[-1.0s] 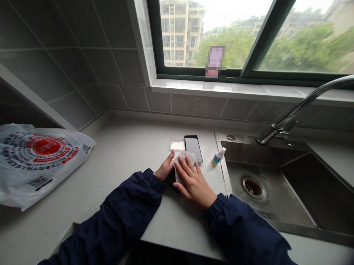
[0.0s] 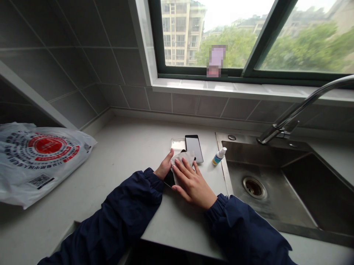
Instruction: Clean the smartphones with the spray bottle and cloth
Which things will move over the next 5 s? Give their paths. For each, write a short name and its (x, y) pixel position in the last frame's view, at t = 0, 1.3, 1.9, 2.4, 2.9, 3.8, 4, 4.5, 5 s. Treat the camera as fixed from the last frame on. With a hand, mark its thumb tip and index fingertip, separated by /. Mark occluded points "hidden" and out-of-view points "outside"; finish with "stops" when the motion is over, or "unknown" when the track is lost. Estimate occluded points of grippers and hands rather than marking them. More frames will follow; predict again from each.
pink smartphone: (177, 171) (178, 168) (178, 166) (177, 165) (177, 166) (177, 166) (177, 163) (177, 164) (175, 161)
white cleaning cloth: (183, 163) (181, 162) (179, 164) (180, 164) (183, 161) (184, 161) (175, 169) (176, 169) (179, 164)
left hand: (175, 149)/(192, 155) (172, 148)/(192, 156) (171, 147)/(189, 157) (170, 147)/(190, 157) (171, 147)/(189, 155) (169, 146)/(188, 154) (168, 146)/(189, 156) (167, 146)/(188, 155) (162, 147)/(183, 149)
right hand: (174, 185)/(172, 165) (175, 186)/(170, 170) (173, 191)/(168, 177) (175, 188)/(169, 179) (178, 183)/(172, 171) (179, 180)/(175, 166) (170, 198)/(164, 182) (171, 196)/(164, 180) (179, 182)/(170, 176)

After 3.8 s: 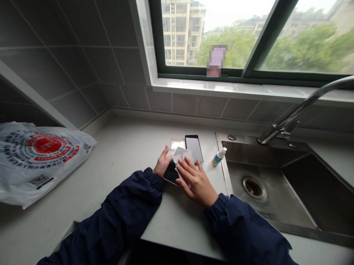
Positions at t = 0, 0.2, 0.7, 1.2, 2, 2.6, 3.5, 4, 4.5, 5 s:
pink smartphone: (177, 166) (177, 163) (178, 164) (175, 161) (176, 159) (178, 159) (177, 159) (178, 158) (179, 159) (180, 162)
white cleaning cloth: (184, 161) (175, 169) (176, 169) (180, 164) stops
left hand: (169, 146)/(189, 154) (168, 146)/(189, 156) (167, 146)/(188, 155) (162, 147)/(183, 149) (160, 147)/(182, 146) (163, 148)/(182, 147) (163, 147)/(180, 146) (167, 151)/(182, 147) (169, 151)/(182, 149) (170, 149)/(186, 149)
right hand: (179, 180)/(175, 166) (171, 198)/(164, 182) (171, 197)/(164, 180) (179, 182)/(170, 176) (180, 177)/(174, 171) (178, 179)/(172, 173) (179, 179)/(175, 167) (180, 179)/(175, 164) stops

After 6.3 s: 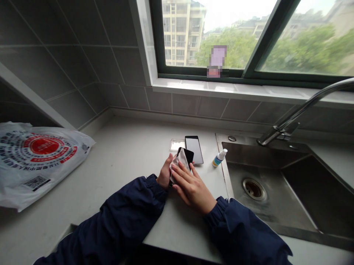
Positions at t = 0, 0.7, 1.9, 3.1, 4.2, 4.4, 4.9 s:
pink smartphone: (182, 167) (182, 173) (181, 177) (179, 167) (180, 171) (179, 167) (179, 165)
white cleaning cloth: (179, 164) (187, 160) (189, 159) (187, 160) (184, 161) (179, 164) (175, 171)
right hand: (176, 185)/(170, 171) (185, 174)/(183, 157) (187, 170)/(185, 157) (185, 174)/(180, 164) (184, 174)/(182, 160) (176, 186)/(172, 173) (176, 189)/(168, 181)

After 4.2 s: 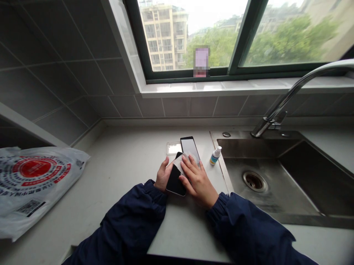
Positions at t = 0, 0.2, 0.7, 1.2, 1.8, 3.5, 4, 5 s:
pink smartphone: (179, 174) (177, 171) (176, 168) (181, 181) (177, 169) stops
white cleaning cloth: (181, 163) (177, 168) (172, 175) (188, 162) (174, 169) (194, 169) (193, 170) (190, 173)
left hand: (171, 155)/(185, 153) (167, 155)/(183, 154) (165, 154)/(184, 155) (174, 160)/(191, 158) (163, 153)/(180, 153) (167, 155)/(184, 154) (168, 155)/(187, 159) (168, 155)/(187, 161)
right hand: (182, 177)/(179, 162) (175, 191)/(170, 178) (175, 193)/(167, 186) (185, 173)/(184, 155) (174, 195)/(166, 179) (196, 163)/(185, 159) (199, 159)/(189, 162) (199, 160)/(185, 163)

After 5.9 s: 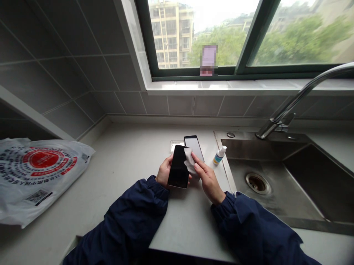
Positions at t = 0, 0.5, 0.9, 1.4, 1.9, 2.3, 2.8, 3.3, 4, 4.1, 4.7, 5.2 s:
pink smartphone: (180, 167) (178, 165) (176, 163) (176, 161) (180, 156) (177, 156) (185, 150) (176, 155) (169, 154) (169, 155) (180, 162) (180, 166)
white cleaning cloth: (190, 162) (185, 160) (175, 169) (174, 172) (180, 167) (188, 166) (196, 175) (193, 185) (192, 177) (195, 171) (180, 168) (176, 169)
left hand: (174, 155)/(188, 165) (173, 154)/(185, 151) (169, 154)/(181, 152) (163, 152)/(182, 152) (170, 154)/(186, 152) (171, 152)/(182, 151) (168, 150)/(173, 148) (162, 152)/(178, 144) (158, 148)/(174, 145) (158, 148)/(176, 146) (171, 152)/(189, 157) (171, 152)/(189, 160)
right hand: (195, 163)/(192, 153) (186, 174)/(186, 156) (178, 190)/(169, 177) (184, 184)/(171, 177) (186, 179)/(177, 171) (193, 174)/(186, 163) (198, 161)/(196, 155) (190, 166)/(187, 164) (193, 162)/(191, 168) (199, 159)/(196, 163) (181, 184)/(175, 169) (176, 195)/(170, 172)

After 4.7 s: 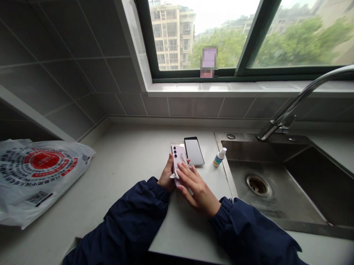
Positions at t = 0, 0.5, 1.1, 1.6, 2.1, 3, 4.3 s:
pink smartphone: (180, 163) (180, 168) (183, 179) (181, 170) (180, 170) (173, 163) (176, 154)
white cleaning cloth: (180, 169) (176, 171) (190, 157) (179, 167) (179, 166) (174, 179) (176, 190)
left hand: (171, 153)/(189, 159) (171, 154)/(189, 162) (182, 161)/(197, 160) (175, 155)/(192, 162) (174, 155)/(191, 165) (163, 151)/(183, 158) (175, 152)/(176, 151)
right hand: (181, 186)/(175, 170) (176, 197)/(171, 174) (185, 178)/(187, 157) (177, 194)/(174, 170) (177, 193)/(174, 170) (184, 189)/(172, 187) (182, 188)/(174, 190)

